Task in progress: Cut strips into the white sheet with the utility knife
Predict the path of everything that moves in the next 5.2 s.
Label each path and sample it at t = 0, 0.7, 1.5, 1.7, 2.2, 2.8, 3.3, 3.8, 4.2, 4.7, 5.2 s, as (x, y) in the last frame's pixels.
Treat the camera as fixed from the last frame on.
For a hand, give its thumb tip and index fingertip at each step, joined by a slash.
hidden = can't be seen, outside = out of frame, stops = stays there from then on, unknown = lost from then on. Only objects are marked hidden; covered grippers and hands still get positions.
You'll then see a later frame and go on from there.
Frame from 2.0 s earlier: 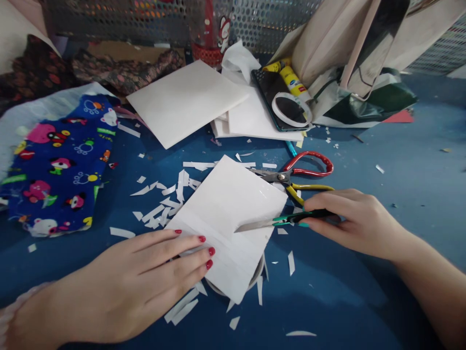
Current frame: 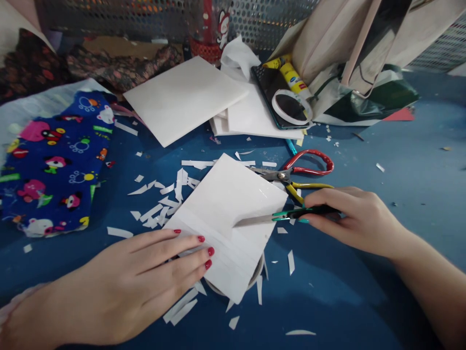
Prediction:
right hand: (305, 209)/(306, 213) (308, 211)/(307, 213) (308, 211)/(308, 214) (306, 215)/(307, 218) (305, 212)/(306, 215) (307, 213)/(308, 216) (307, 212)/(308, 216) (308, 211)/(309, 216) (311, 212)/(312, 216) (312, 217)/(313, 219) (305, 211)/(306, 214)

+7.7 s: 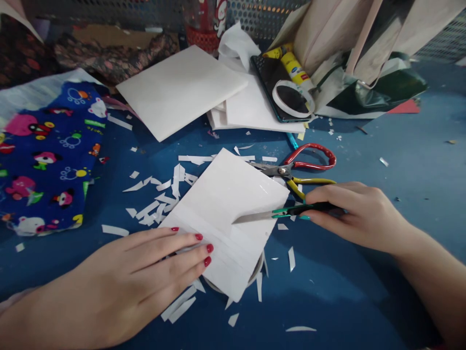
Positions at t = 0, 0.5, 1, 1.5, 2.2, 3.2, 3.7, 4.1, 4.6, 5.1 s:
green utility knife: (288, 211) (288, 216) (289, 213) (289, 210) (303, 203) (288, 231) (279, 243) (276, 244) stops
left hand: (173, 277)/(207, 273) (175, 277)/(206, 272) (175, 282)/(206, 273) (177, 277)/(207, 270) (167, 273)/(202, 272) (197, 301)/(213, 281) (188, 287)/(209, 269) (182, 286)/(210, 269) (186, 291)/(211, 269) (187, 293)/(210, 270)
right hand: (306, 205)/(306, 210) (307, 211)/(307, 213) (307, 211)/(308, 212) (306, 208)/(308, 209) (312, 210)/(306, 207) (310, 222)/(276, 222) (286, 242)/(266, 242) (285, 245)/(263, 241) (277, 245)/(278, 243) (274, 246)/(267, 239)

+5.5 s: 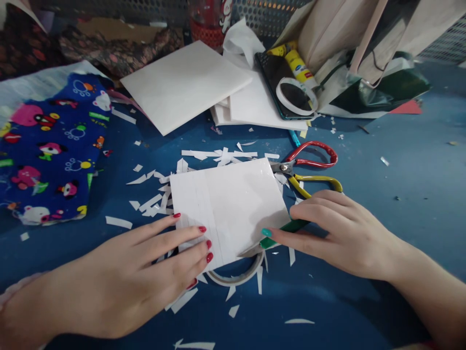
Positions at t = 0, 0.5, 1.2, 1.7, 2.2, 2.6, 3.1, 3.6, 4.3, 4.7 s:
white paper sheet: (229, 212) (242, 217) stops
green utility knife: (279, 234) (276, 243) (274, 244) (272, 246) (272, 246) (275, 246) (274, 246) stops
left hand: (184, 283)/(207, 267) (183, 277)/(206, 266) (185, 270)/(211, 266) (184, 273)/(212, 267) (181, 270)/(210, 267) (183, 270)/(212, 266) (183, 272)/(212, 265) (181, 273)/(211, 266) (181, 271)/(211, 265) (176, 271)/(207, 269)
right hand: (284, 234)/(266, 232) (279, 239)/(267, 237) (279, 240)/(264, 240) (275, 242)/(262, 244) (276, 243)/(262, 245) (278, 243)/(264, 244) (279, 243)/(262, 245) (279, 241)/(263, 245) (279, 242)/(261, 242) (279, 239)/(261, 241)

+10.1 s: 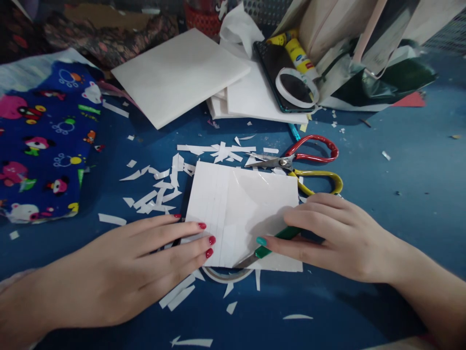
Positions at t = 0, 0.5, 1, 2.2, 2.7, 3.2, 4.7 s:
green utility knife: (275, 242) (276, 240) (274, 239) (275, 229) (277, 224) (277, 224) (278, 238)
right hand: (279, 239)/(268, 240) (281, 237)/(263, 236) (280, 236)/(262, 235) (279, 225)/(267, 225) (279, 222)/(268, 220) (279, 221)/(270, 220) (282, 233)/(269, 234)

